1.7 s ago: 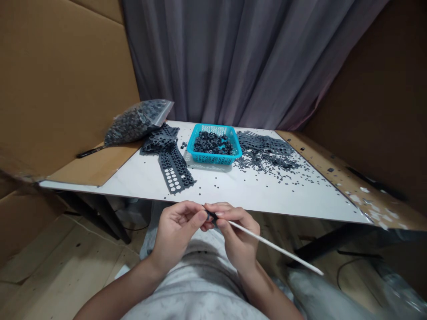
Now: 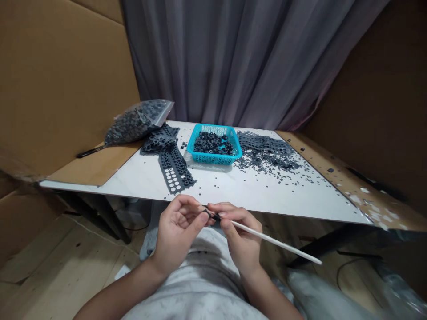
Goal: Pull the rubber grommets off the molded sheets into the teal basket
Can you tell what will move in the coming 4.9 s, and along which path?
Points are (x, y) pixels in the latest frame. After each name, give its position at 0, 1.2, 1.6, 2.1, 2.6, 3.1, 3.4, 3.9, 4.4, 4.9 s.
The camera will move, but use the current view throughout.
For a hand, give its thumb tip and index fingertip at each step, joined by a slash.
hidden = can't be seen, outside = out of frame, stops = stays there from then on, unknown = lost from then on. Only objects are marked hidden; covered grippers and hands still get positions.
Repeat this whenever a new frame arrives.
long white stick tool: (270, 240) (284, 263) (277, 266) (289, 247) (282, 244) (292, 265) (282, 239) (280, 236) (289, 266) (279, 267)
left hand: (208, 212)/(198, 207) (205, 215)/(200, 213) stops
right hand: (222, 219)/(220, 219) (218, 223)/(216, 221) (219, 223)/(216, 219) (226, 211)/(225, 212) (221, 218)/(220, 221) (220, 220)/(217, 221) (223, 217)/(221, 219) (222, 219)/(221, 221) (220, 221)/(216, 219) (218, 217)/(213, 217)

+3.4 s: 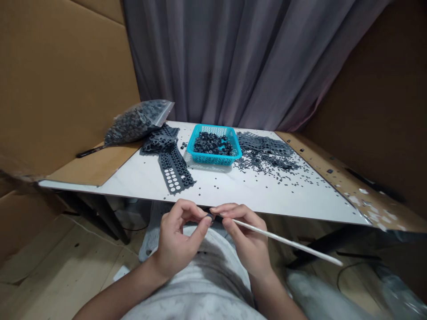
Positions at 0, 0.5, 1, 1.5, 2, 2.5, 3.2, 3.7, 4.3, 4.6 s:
long white stick tool: (282, 240) (279, 237) (288, 267) (278, 268) (265, 266) (277, 235) (287, 255) (276, 232) (277, 233) (274, 224)
right hand: (223, 218)/(221, 220) (222, 220)/(221, 222) (219, 221)/(216, 220) (218, 218)/(212, 218) (219, 213)/(214, 213) (225, 222)/(224, 223) (221, 221)/(219, 221) (227, 219)/(225, 220) (227, 219)/(223, 219) (223, 215)/(222, 216)

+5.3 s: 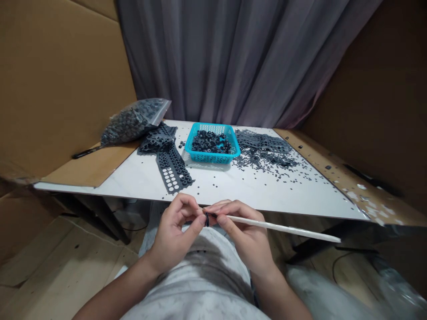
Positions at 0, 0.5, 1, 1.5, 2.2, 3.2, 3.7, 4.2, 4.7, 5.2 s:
long white stick tool: (277, 228) (288, 261) (258, 268) (279, 238) (271, 225) (274, 206) (257, 207) (268, 216) (276, 223) (282, 234)
left hand: (204, 215)/(196, 212) (202, 214)/(197, 213) (201, 214)/(196, 213) (202, 214)/(196, 216) (202, 214)/(196, 213) (202, 211)/(194, 213) (202, 211)/(193, 214) (202, 213)/(191, 216) (202, 213)/(192, 217) (205, 219)/(193, 222)
right hand: (217, 215)/(215, 217) (216, 218)/(211, 215) (213, 217)/(209, 215) (223, 202)/(221, 201) (217, 213)/(214, 215) (233, 180)/(232, 183) (219, 208)/(216, 211) (214, 212)/(212, 212) (215, 215)/(212, 216) (214, 212)/(211, 212)

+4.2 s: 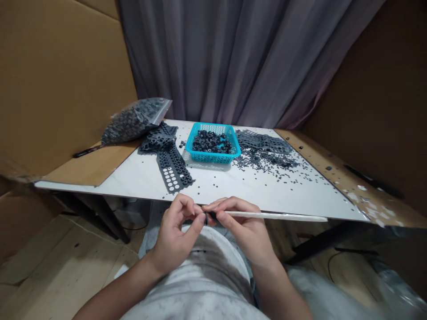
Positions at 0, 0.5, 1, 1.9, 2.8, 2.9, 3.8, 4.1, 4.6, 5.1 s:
long white stick tool: (269, 216) (278, 223) (283, 235) (290, 241) (270, 217) (271, 218) (286, 241) (277, 222) (281, 228) (289, 251)

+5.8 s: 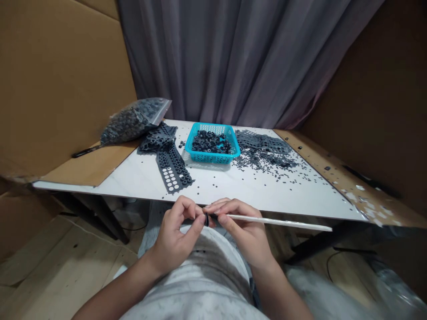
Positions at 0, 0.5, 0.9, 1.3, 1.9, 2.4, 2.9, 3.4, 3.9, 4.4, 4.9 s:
long white stick tool: (272, 221) (286, 251) (275, 263) (266, 216) (268, 220) (276, 228) (283, 235) (269, 213) (270, 222) (278, 234) (282, 245)
right hand: (218, 215)/(217, 218) (216, 217)/(212, 216) (212, 211)/(203, 212) (218, 206)/(216, 208) (219, 211)/(218, 215) (217, 213)/(215, 214) (228, 205)/(225, 205) (228, 204)/(226, 200) (219, 217)/(219, 218) (217, 220)/(217, 221) (215, 222)/(216, 223)

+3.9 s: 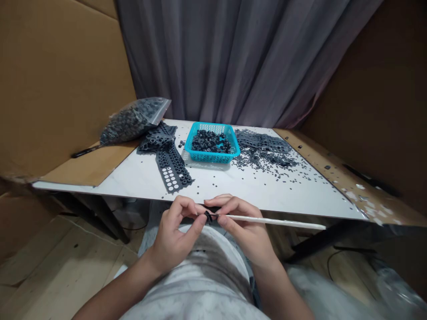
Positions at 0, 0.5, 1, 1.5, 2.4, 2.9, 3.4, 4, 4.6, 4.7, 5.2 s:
long white stick tool: (270, 221) (278, 233) (282, 244) (282, 243) (278, 233) (285, 245) (284, 241) (283, 237) (289, 243) (283, 231) (266, 221)

